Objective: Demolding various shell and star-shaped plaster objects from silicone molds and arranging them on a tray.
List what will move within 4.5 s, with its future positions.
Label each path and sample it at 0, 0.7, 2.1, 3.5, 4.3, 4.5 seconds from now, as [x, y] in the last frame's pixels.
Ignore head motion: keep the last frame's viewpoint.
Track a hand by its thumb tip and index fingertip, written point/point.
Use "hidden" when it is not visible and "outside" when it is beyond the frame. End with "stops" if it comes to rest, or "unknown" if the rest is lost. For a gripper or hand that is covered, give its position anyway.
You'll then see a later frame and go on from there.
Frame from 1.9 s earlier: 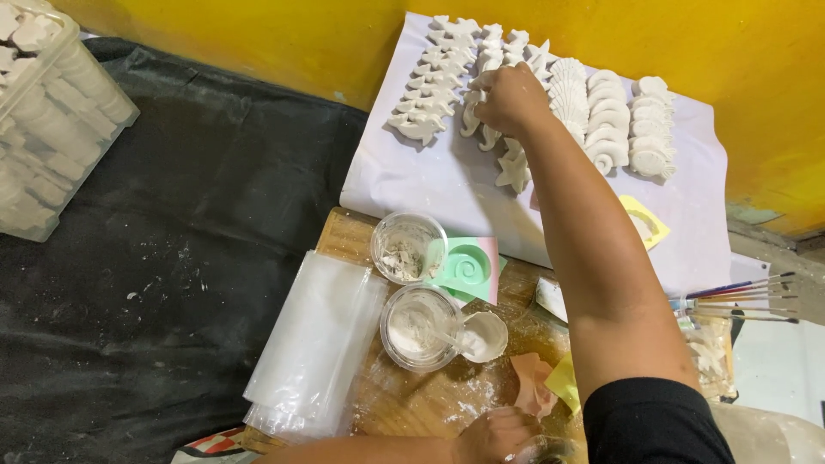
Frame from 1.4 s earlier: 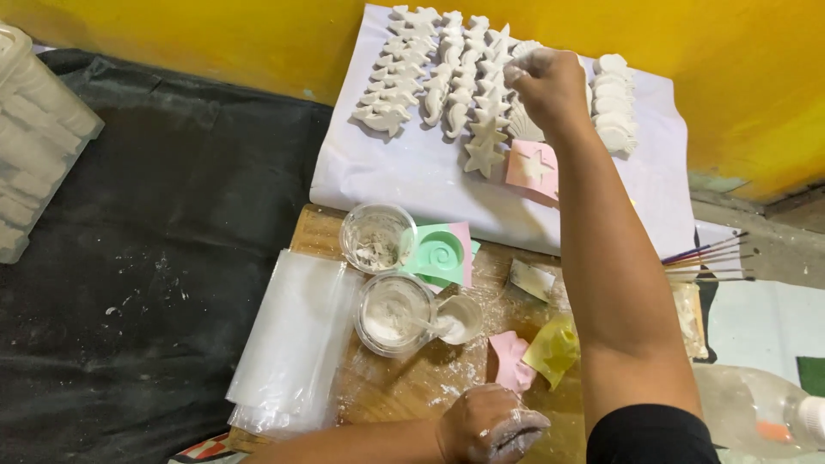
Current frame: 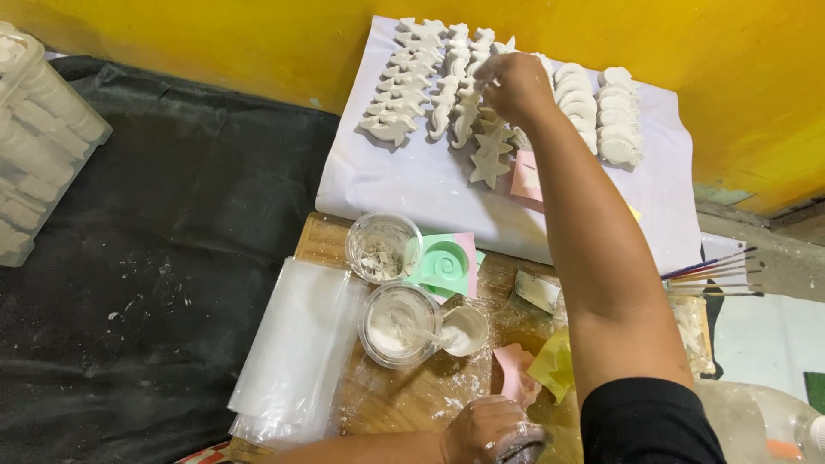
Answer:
pink silicone mold with fish-shaped cavity: [514, 374] [514, 374] [514, 374] [514, 374] [522, 373] [535, 378]
left hand: [534, 434]/[545, 428] [518, 459]/[527, 427] [545, 447]/[557, 441] [531, 409]/[523, 385] [544, 431]/[547, 411] [551, 449]/[561, 415]
right hand: [488, 89]/[475, 82] [495, 106]/[473, 100] [598, 344]/[594, 356] [586, 394]/[586, 381] [548, 418]/[547, 389] [548, 405]/[533, 387]

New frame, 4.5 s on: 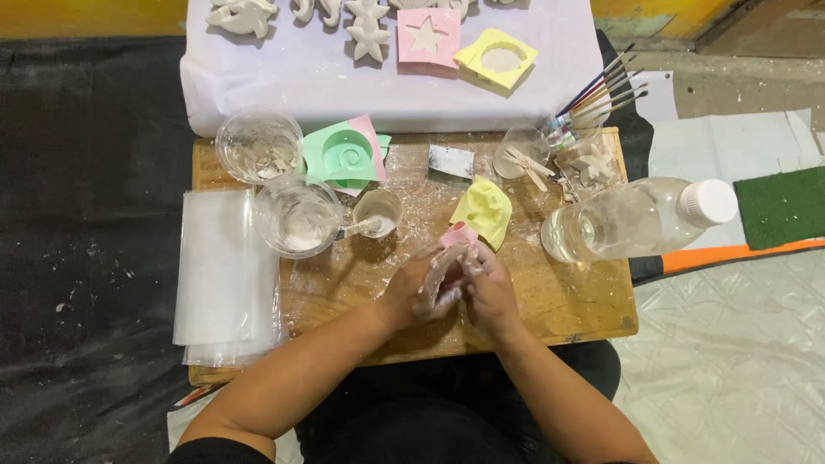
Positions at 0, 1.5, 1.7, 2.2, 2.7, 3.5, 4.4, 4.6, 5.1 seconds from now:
pink silicone mold with fish-shaped cavity: [458, 237] [472, 264] [465, 266] [481, 262] [474, 240] [464, 258] [449, 240] [454, 237] [495, 245]
left hand: [466, 286]/[469, 255] [450, 267]/[455, 247] [450, 266]/[455, 238] [460, 269]/[469, 268] [455, 264]/[456, 264] [459, 265]/[454, 259] [447, 249]/[453, 247] [446, 247]/[447, 231] [395, 224]/[455, 217]
right hand: [467, 255]/[455, 244] [470, 248]/[490, 264] [470, 259]/[480, 263] [486, 250]/[494, 246] [505, 251]/[525, 209] [462, 270]/[459, 238] [464, 257]/[476, 232] [474, 256]/[478, 244] [506, 270]/[516, 276]

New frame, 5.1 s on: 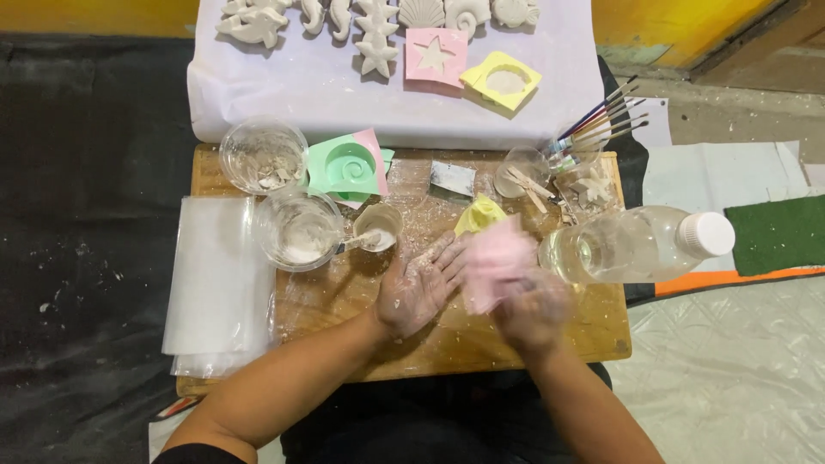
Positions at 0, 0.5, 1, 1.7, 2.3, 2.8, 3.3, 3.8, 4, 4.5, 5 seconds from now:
pink silicone mold with fish-shaped cavity: [496, 264] [444, 210] [442, 219] stops
yellow silicone seahorse mold: [480, 215] [480, 215] [491, 227] [502, 266] [501, 265] [497, 261] [512, 289] [518, 295] [507, 293] [509, 297] [498, 300]
left hand: [398, 240]/[457, 235] [444, 262]/[453, 243] [442, 259]/[442, 253] [479, 291]/[468, 272] [468, 265]/[454, 271] [468, 268]/[457, 273] [464, 283]/[462, 292] [466, 286]/[466, 297] [458, 282]/[456, 279] [464, 296]/[452, 287] [466, 309]/[463, 299]
right hand: [505, 289]/[515, 295] [471, 228]/[476, 214] [485, 248]/[506, 223] [478, 287]/[497, 256] [487, 264]/[492, 247] [484, 285]/[499, 256] [494, 312]/[492, 303] [485, 311]/[488, 313] [481, 317]/[475, 290] [496, 305]/[499, 312] [463, 318]/[485, 318]

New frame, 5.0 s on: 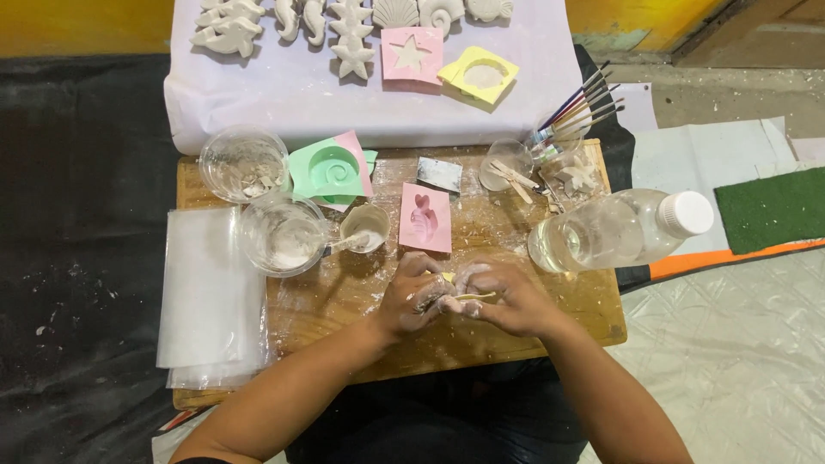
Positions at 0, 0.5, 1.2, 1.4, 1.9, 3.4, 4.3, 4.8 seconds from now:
yellow silicone seahorse mold: [459, 289] [477, 276] [500, 259] [493, 282] [477, 275] [465, 281] [451, 279] [459, 274]
left hand: [454, 304]/[451, 294] [450, 269]/[450, 245] [442, 262]/[452, 240] [426, 248]/[467, 244] [422, 256]/[467, 252] [455, 289]/[442, 268] [433, 282]/[444, 262] [446, 300]/[452, 270]
right hand: [450, 313]/[472, 311] [517, 267]/[498, 272] [533, 271]/[527, 257] [470, 321]/[481, 324] [492, 302]/[490, 304] [469, 275]/[481, 261] [464, 282]/[462, 259] [462, 279]/[468, 249]

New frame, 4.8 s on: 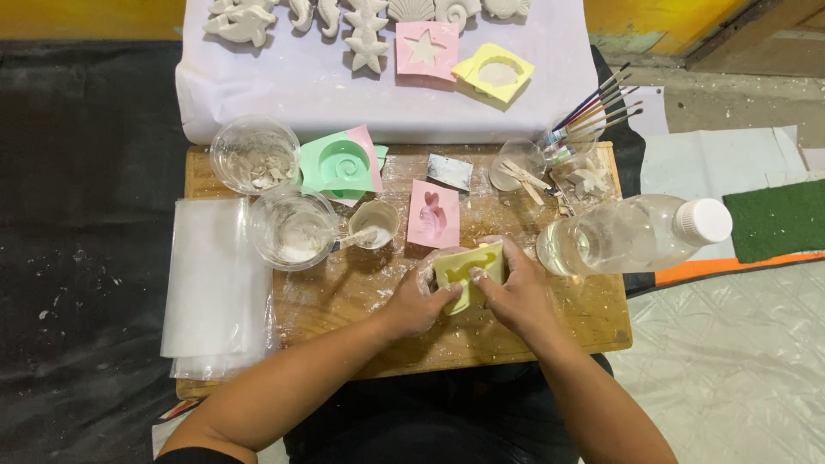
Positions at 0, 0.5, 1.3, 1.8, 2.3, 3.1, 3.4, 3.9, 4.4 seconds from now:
pink silicone mold with fish-shaped cavity: [433, 215] [433, 215] [409, 210] [423, 220] [434, 216] [425, 214] [429, 211] [426, 204] [345, 128]
yellow silicone seahorse mold: [468, 275] [462, 261] [439, 219] [461, 239] [444, 251] [439, 249] [443, 246] [443, 240] [379, 149]
green silicone spiral shell mold: [339, 162] [339, 162] [339, 162] [339, 162] [339, 162] [355, 148] [406, 107] [542, 142] [532, 118]
green silicone dolphin mold: [344, 196] [344, 196] [344, 196] [344, 196] [344, 196] [351, 183] [380, 145] [490, 158] [468, 125]
left hand: [454, 301]/[461, 271] [464, 271]/[463, 284] [433, 268]/[399, 233] [422, 269]/[429, 245] [442, 274]/[431, 254] [435, 263]/[423, 257] [436, 266]/[422, 264] [430, 258]/[404, 255] [376, 172]/[373, 188]
right hand: [471, 280]/[478, 250] [471, 255]/[479, 225] [437, 228]/[465, 196] [459, 234]/[453, 213] [389, 166]/[409, 156] [377, 159]/[381, 157] [427, 129]/[419, 117] [548, 165]/[531, 146] [507, 147]/[497, 117]

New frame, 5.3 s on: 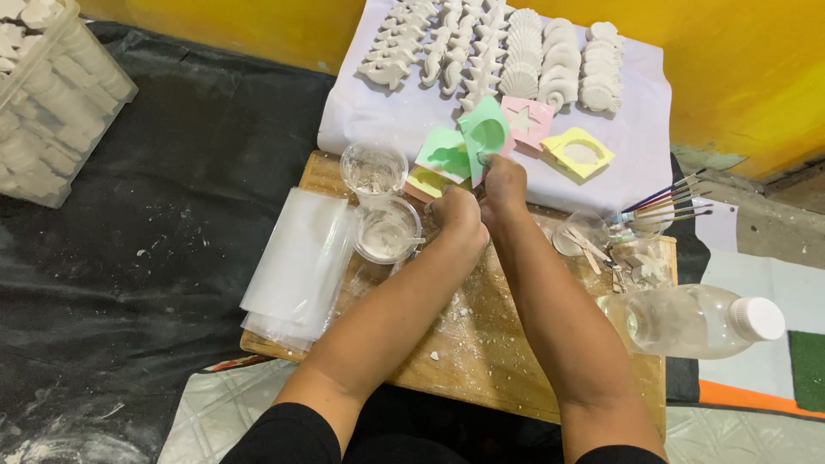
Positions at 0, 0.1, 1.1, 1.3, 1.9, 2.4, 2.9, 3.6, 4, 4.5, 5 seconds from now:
pink silicone mold with fish-shaped cavity: [416, 192] [418, 192] [416, 165] stops
green silicone spiral shell mold: [485, 134] [480, 134] [531, 168] [531, 182] [532, 213] [520, 219] [548, 208] [568, 206] [533, 233] [530, 226] [541, 213]
green silicone dolphin mold: [445, 155] [444, 155] [486, 176] [485, 182] [491, 221] [487, 220] [493, 215] [497, 225] [488, 225] [496, 216] [508, 202]
left hand: [447, 178]/[451, 195] [453, 176]/[450, 195] [519, 251]/[506, 230] [512, 260]/[510, 252] [492, 251]/[509, 259] [494, 251]/[487, 254] [490, 240]/[498, 250] [490, 250]/[460, 252] [490, 255]/[458, 250] [506, 254]/[513, 262] [514, 278]/[518, 275]
right hand: [486, 161]/[488, 160] [483, 159]/[484, 159] [523, 189]/[530, 182] [518, 200]/[523, 182] [528, 228]/[519, 215] [526, 227]/[529, 213] [556, 221]/[550, 212] [577, 220]/[577, 211] [543, 232]/[540, 229] [532, 230]/[533, 229] [538, 220]/[564, 202]

